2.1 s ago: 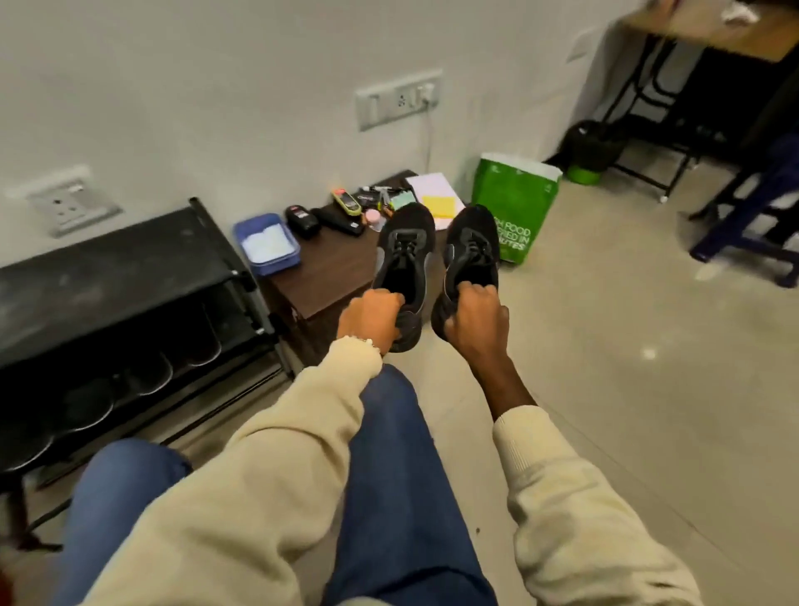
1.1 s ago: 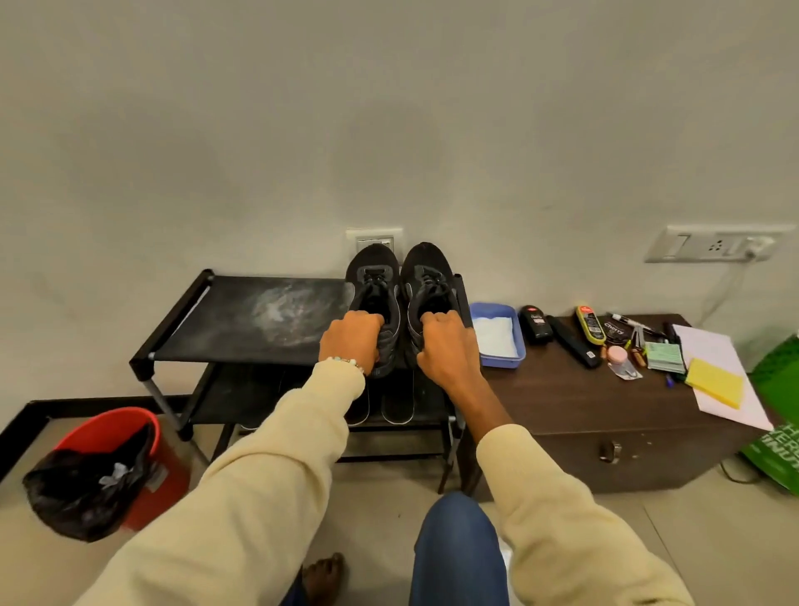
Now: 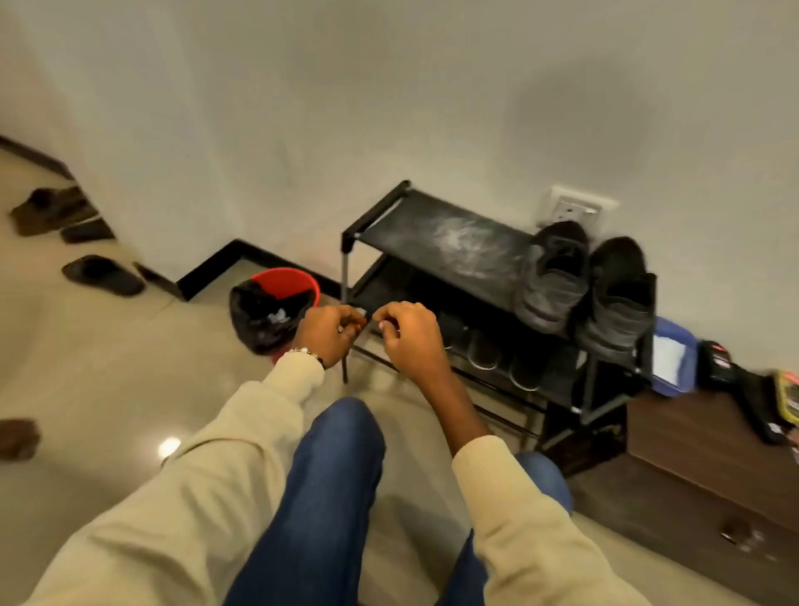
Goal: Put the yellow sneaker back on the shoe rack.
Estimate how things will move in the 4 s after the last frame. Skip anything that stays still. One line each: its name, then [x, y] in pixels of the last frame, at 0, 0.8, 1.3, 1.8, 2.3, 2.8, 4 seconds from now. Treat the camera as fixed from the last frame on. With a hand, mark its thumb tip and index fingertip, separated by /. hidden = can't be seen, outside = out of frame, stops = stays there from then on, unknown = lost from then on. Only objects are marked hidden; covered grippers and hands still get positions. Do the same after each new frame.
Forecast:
yellow sneaker: hidden [184, 483] [187, 492] [170, 446] [249, 249] [408, 185] [437, 221]
yellow sneaker: hidden [226, 455] [228, 458] [221, 417] [316, 257] [470, 211] [493, 245]
left hand: [351, 330]/[361, 326] [227, 529]/[214, 511] [215, 543]/[214, 534] [189, 471]/[183, 461] [268, 311]/[254, 284] [401, 237]/[400, 206] [428, 251]/[438, 224]
right hand: [388, 323]/[378, 321] [237, 505]/[233, 488] [241, 509]/[240, 500] [217, 410]/[215, 389] [332, 305]/[336, 274] [476, 260]/[488, 225] [494, 262]/[498, 243]

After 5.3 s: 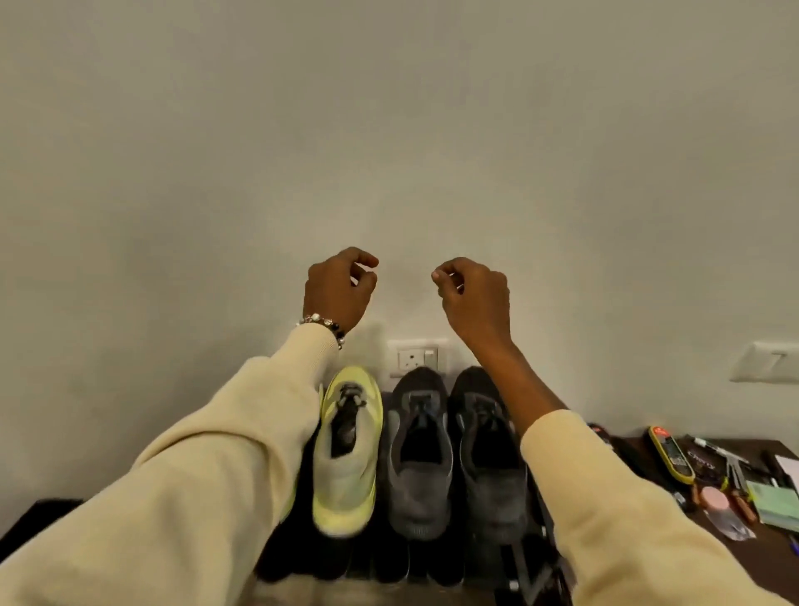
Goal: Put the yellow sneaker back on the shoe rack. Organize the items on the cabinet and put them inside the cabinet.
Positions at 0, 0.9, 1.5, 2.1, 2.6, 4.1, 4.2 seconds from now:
left hand: [369, 271]/[374, 263] outside outside outside [725, 600]/[709, 587] outside outside
right hand: [436, 270]/[438, 270] outside outside outside outside outside outside

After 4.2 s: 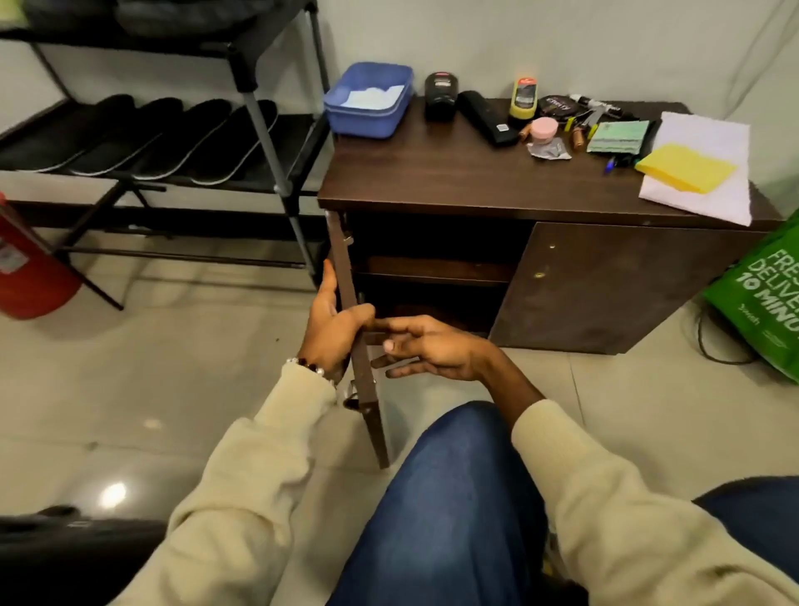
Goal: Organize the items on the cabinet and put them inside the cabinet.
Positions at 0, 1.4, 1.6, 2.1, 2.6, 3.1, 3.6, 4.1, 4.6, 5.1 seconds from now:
brown cabinet door with latch: [357, 344] [299, 315] stops
plain brown cabinet door: [605, 287] [594, 298] [606, 320] [711, 382] [739, 374] [708, 349] stops
long black shoe brush: [487, 117] [487, 117] [487, 117] [487, 117] [487, 117] [487, 117] [487, 117] [487, 117] [481, 113] [486, 135]
left hand: [371, 311]/[342, 255] [563, 264]/[544, 258] [579, 274]/[563, 308] [753, 416]/[772, 396] outside [624, 220]/[645, 224] [440, 161]/[445, 158] [459, 123]/[438, 94] [459, 98]/[436, 81] [451, 127]/[418, 103]
right hand: [382, 348]/[365, 324] [633, 282]/[615, 290] [690, 257]/[671, 282] [796, 349]/[781, 356] outside outside [545, 163]/[538, 167] [487, 133]/[512, 103] [481, 124]/[504, 121] [486, 142]/[518, 129]

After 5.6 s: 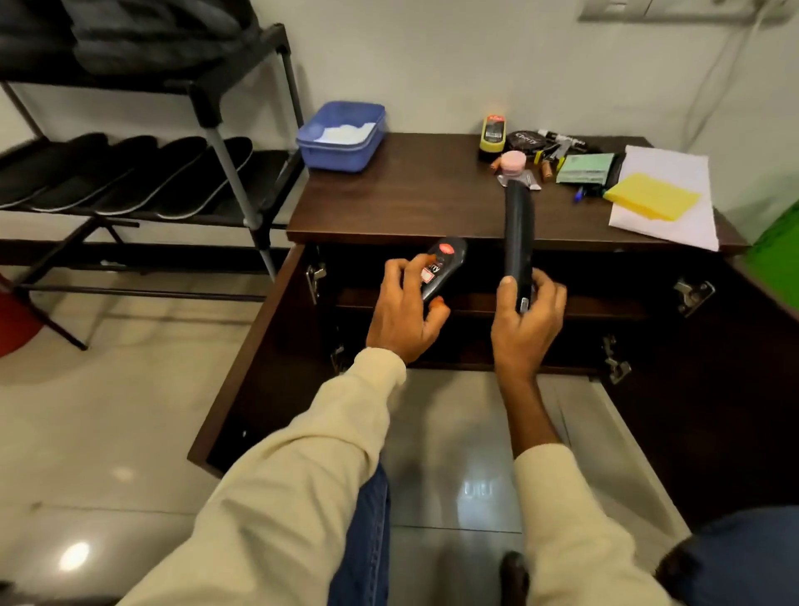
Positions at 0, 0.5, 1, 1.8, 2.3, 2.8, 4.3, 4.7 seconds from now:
black shoe shine sponge case: [438, 266] [371, 282] hidden hidden hidden hidden hidden [356, 266]
long black shoe brush: [518, 244] [451, 306] [423, 297] [385, 283] hidden hidden [385, 281] [385, 281]
yellow shoe shine sponge case: [493, 135] [493, 135] [493, 135] [493, 135] [493, 135] [493, 135] [476, 190] [452, 296]
round black shoe polish tin: [526, 141] [526, 141] [526, 141] [526, 141] [526, 141] [526, 141] [523, 191] [494, 306]
left hand: [438, 300]/[426, 261] [388, 297]/[365, 281] [371, 281]/[350, 282] [355, 302]/[348, 278] [409, 282]/[413, 291] [468, 172]/[452, 162] [480, 214]/[466, 222] [459, 321]/[440, 324]
right hand: [509, 278]/[521, 273] [442, 309]/[462, 310] [389, 282]/[394, 294] [378, 301]/[398, 283] [431, 263]/[434, 272] [550, 173]/[548, 172] [514, 214]/[519, 172] [480, 319]/[487, 284]

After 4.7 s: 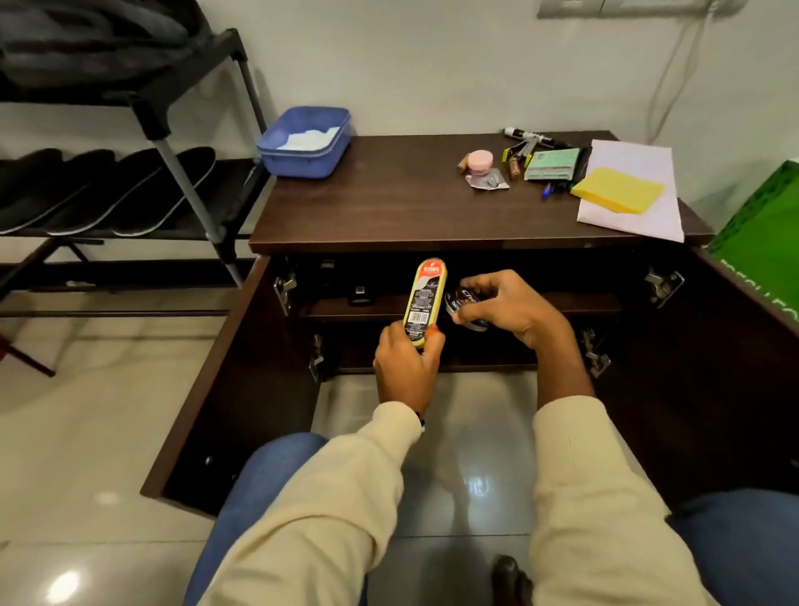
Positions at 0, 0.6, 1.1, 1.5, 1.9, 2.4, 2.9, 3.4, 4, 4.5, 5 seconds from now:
yellow shoe shine sponge case: [424, 300] [389, 273] [381, 274] stops
round black shoe polish tin: [467, 307] [456, 298] [448, 292] [443, 288] hidden hidden hidden hidden hidden hidden hidden
yellow sticky note pad: [618, 190] [618, 190] [618, 190] [618, 190] [618, 190] [618, 190] [626, 193] [625, 183] [598, 159] [485, 314] [415, 305]
white paper envelope: [630, 186] [630, 186] [630, 186] [630, 186] [630, 186] [630, 186] [633, 183] [641, 181] [708, 154] [568, 266] [517, 331]
left hand: [432, 325]/[415, 329] [393, 287]/[385, 289] [395, 287]/[375, 298] [412, 281]/[408, 286] [508, 194]/[508, 200] [637, 195]/[589, 184] [654, 214]/[587, 180] [647, 210]/[614, 164] [589, 163]/[585, 159] [470, 310]/[483, 300] [415, 313]/[395, 289]
right hand: [453, 322]/[460, 285] [425, 292]/[439, 278] [418, 288]/[432, 273] [441, 305]/[451, 287] [552, 221]/[559, 228] [652, 205]/[687, 210] [647, 222]/[675, 207] [684, 215]/[687, 203] [732, 220]/[727, 202] [648, 327]/[611, 313] [592, 346]/[578, 348]

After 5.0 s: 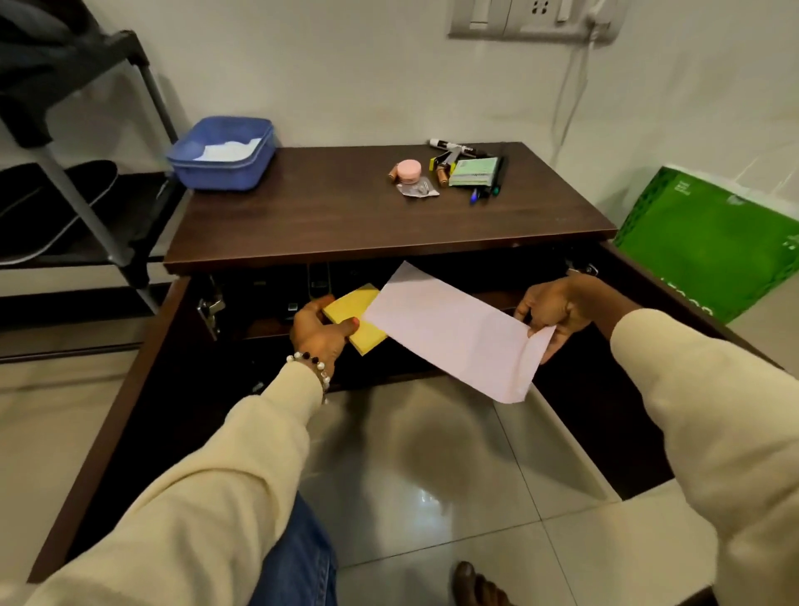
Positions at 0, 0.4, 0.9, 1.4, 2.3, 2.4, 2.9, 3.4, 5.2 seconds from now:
yellow sticky note pad: [358, 316] [424, 293] [441, 278] [450, 278] [454, 271] [454, 271] [454, 271] [454, 271] hidden
white paper envelope: [459, 332] [486, 287] [495, 277] [506, 280] stops
light green packet: [473, 171] [473, 171] [473, 171] [473, 171] [473, 171] [473, 171] [471, 171] [475, 151] hidden
left hand: [358, 324]/[335, 301] [408, 282]/[390, 272] [433, 276]/[423, 264] [442, 292]/[431, 266] [430, 173]/[430, 172] [413, 166]/[409, 158] [418, 175]/[398, 141] [420, 158]/[403, 136] [380, 277]/[378, 270]
right hand: [528, 338]/[516, 342] [522, 296]/[519, 287] [472, 292]/[493, 306] [486, 286]/[488, 283] [497, 177]/[503, 191] [490, 178]/[500, 169] [456, 181]/[484, 146] [470, 163]/[481, 134] [398, 287]/[407, 271]

